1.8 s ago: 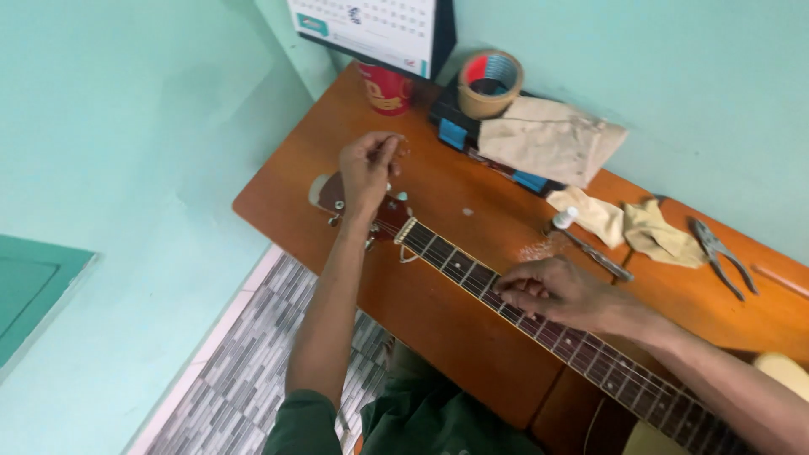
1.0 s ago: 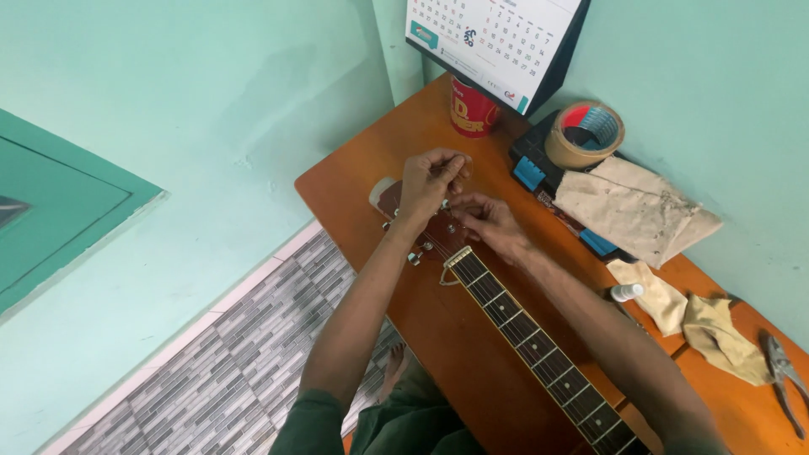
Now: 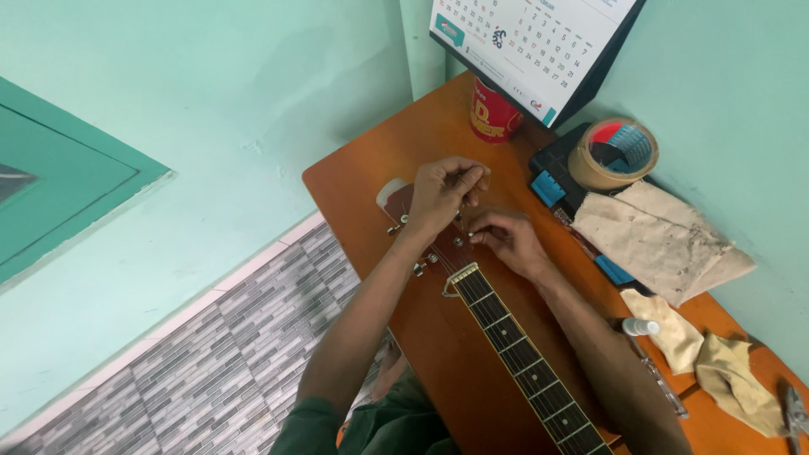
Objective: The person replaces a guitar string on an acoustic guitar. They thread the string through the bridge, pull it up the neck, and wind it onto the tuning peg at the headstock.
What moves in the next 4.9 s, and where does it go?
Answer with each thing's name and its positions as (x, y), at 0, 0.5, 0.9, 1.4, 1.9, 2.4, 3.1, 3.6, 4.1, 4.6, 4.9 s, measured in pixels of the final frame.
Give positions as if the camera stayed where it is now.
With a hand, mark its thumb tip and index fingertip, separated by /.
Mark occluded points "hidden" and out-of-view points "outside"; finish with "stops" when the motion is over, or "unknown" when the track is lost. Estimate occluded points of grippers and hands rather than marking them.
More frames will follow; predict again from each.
thin metal guitar string: (470, 209) (477, 226) (472, 236) (467, 234) (462, 242) (462, 256) (462, 269) (461, 267) (458, 266) stops
left hand: (482, 168)/(489, 171) (504, 193)/(507, 203) (483, 216)/(494, 223) (468, 212)/(477, 216) (455, 237)/(466, 243) (457, 257)/(466, 262) (461, 284)/(467, 292) (457, 280)/(463, 288) (451, 280)/(457, 288) (446, 277)/(454, 284) (443, 276)/(450, 284)
right hand: (464, 239)/(462, 230) (459, 232)/(465, 232) (471, 228)/(470, 246) (468, 235)/(464, 233) (474, 234)/(462, 233) (462, 235)/(465, 250) (463, 235)/(458, 239) (460, 229)/(463, 250) (500, 200)/(472, 243) (471, 235)/(455, 231) (461, 231)/(463, 251)

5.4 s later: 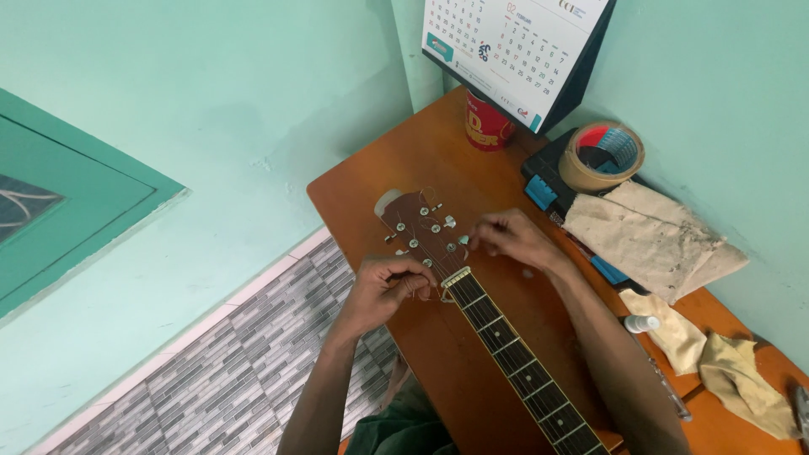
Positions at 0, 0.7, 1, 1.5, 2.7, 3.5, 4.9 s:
thin metal guitar string: (441, 268) (435, 263) (431, 264) (428, 253) (423, 237) (426, 224) (427, 222)
left hand: (430, 278)/(437, 285) (419, 268)/(425, 274) (415, 267)/(421, 275) (407, 254)/(415, 258) (395, 228)/(404, 233) (404, 213)/(411, 215) (416, 204)/(424, 200)
right hand: (478, 231)/(473, 247) (453, 233)/(462, 253) (467, 240)/(464, 242) (455, 244)/(454, 239) (459, 244)/(455, 240) (469, 231)/(459, 246) (459, 250)/(447, 235)

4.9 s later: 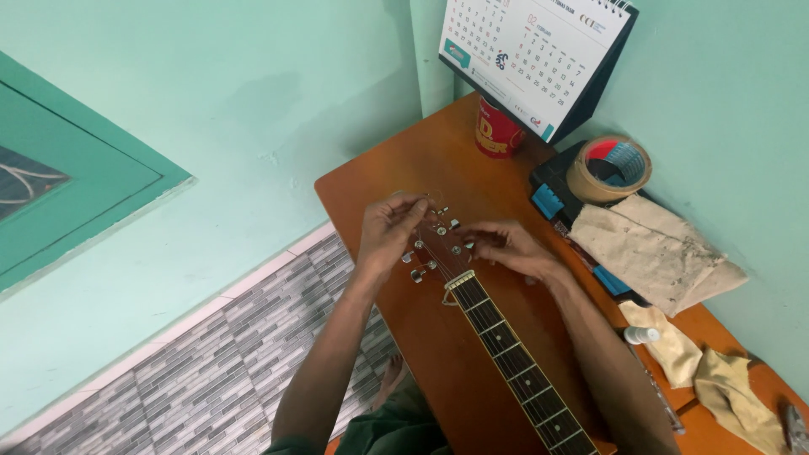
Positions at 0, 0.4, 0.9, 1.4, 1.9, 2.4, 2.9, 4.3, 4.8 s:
thin metal guitar string: (437, 220) (448, 221) (479, 222) (482, 220) (457, 239) (461, 231) (459, 227) (460, 235) (454, 239)
left hand: (429, 201)/(436, 198) (445, 204)/(452, 201) (467, 216)/(476, 200) (456, 223)/(466, 232) (455, 219)/(471, 222) (456, 239)/(464, 243) (456, 226)/(465, 231) (450, 237)/(458, 240) (451, 236)/(456, 237)
right hand: (466, 250)/(455, 235) (463, 251)/(461, 249) (479, 212)/(486, 210) (506, 204)/(509, 205) (444, 270)/(446, 275) (456, 228)/(460, 224) (447, 237)/(467, 215) (473, 240)/(461, 237) (450, 246)/(451, 238)

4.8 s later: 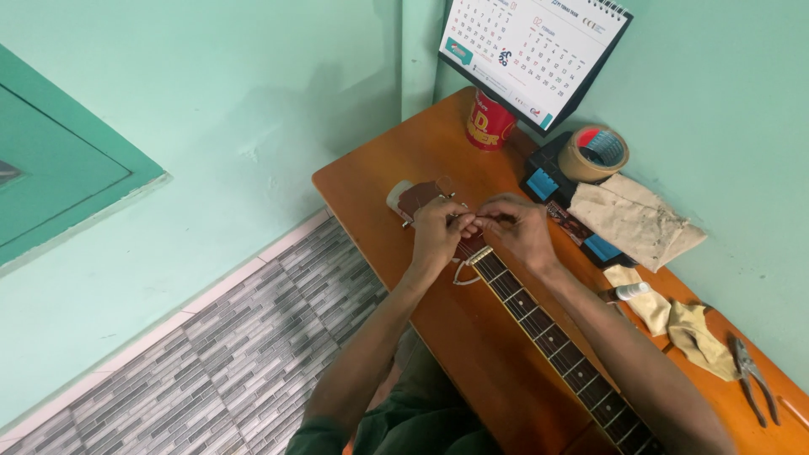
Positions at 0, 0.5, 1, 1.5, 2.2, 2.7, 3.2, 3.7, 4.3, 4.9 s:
left hand: (471, 214)/(475, 216) (476, 215)/(478, 216) (476, 207)/(476, 207) (475, 208)/(475, 209) (472, 214)/(475, 206) (471, 207)/(466, 199) (466, 206)/(456, 210) (465, 208)/(456, 217) stops
right hand: (473, 223)/(475, 215) (505, 185)/(497, 202) (508, 179)/(504, 192) (471, 227)/(477, 204) (480, 221)/(478, 215) (474, 208)/(472, 193) (481, 219)/(511, 176) (493, 202)/(497, 187) (468, 220)/(470, 206) (476, 222)/(473, 212)

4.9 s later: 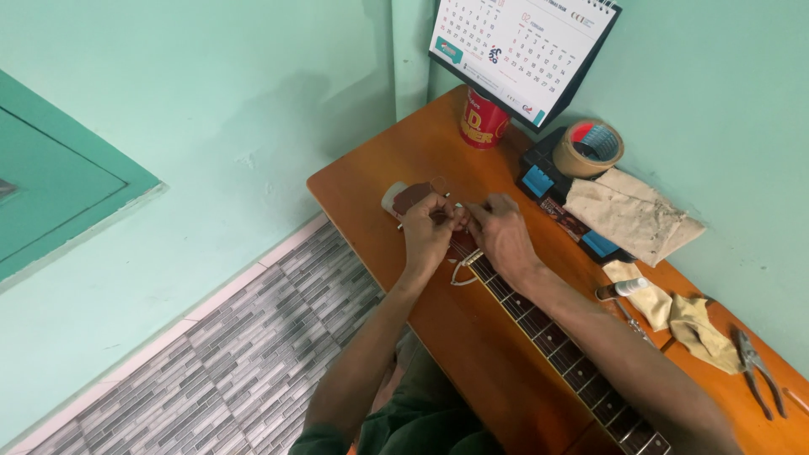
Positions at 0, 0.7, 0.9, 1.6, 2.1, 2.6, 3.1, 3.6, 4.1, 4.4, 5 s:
right hand: (471, 222)/(468, 212) (467, 222)/(464, 214) (472, 217)/(468, 212) (478, 221)/(479, 207) (466, 222)/(461, 209) (489, 204)/(476, 209) (474, 214)/(468, 199) (463, 222)/(461, 210) (466, 218)/(459, 212) (469, 212)/(457, 208) (470, 220)/(456, 210)

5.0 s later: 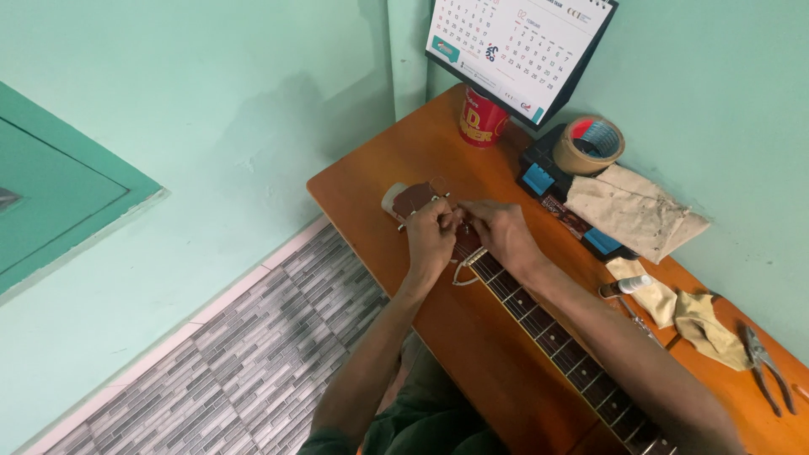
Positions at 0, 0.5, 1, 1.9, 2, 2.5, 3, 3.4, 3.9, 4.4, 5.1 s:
thin metal guitar string: (459, 211) (461, 212) (462, 211) (464, 212) (466, 213) (473, 217) stops
left hand: (452, 218)/(445, 229) (455, 215)/(445, 230) (459, 210)/(444, 229) (457, 212)/(445, 230) (458, 212)/(444, 230) (466, 211)/(452, 226) (471, 209)/(462, 216) (469, 218)/(468, 208) (463, 218)/(463, 210) (466, 216)/(463, 208) (466, 217)/(457, 213)
right hand: (469, 219)/(455, 209) (477, 207)/(454, 188) (470, 215)/(464, 198) (462, 212)/(463, 208) (470, 211)/(464, 209) (502, 195)/(495, 219) (471, 224)/(471, 215) (470, 225)/(472, 213) (469, 230)/(471, 209) (482, 221)/(478, 209) (477, 224)/(477, 213)

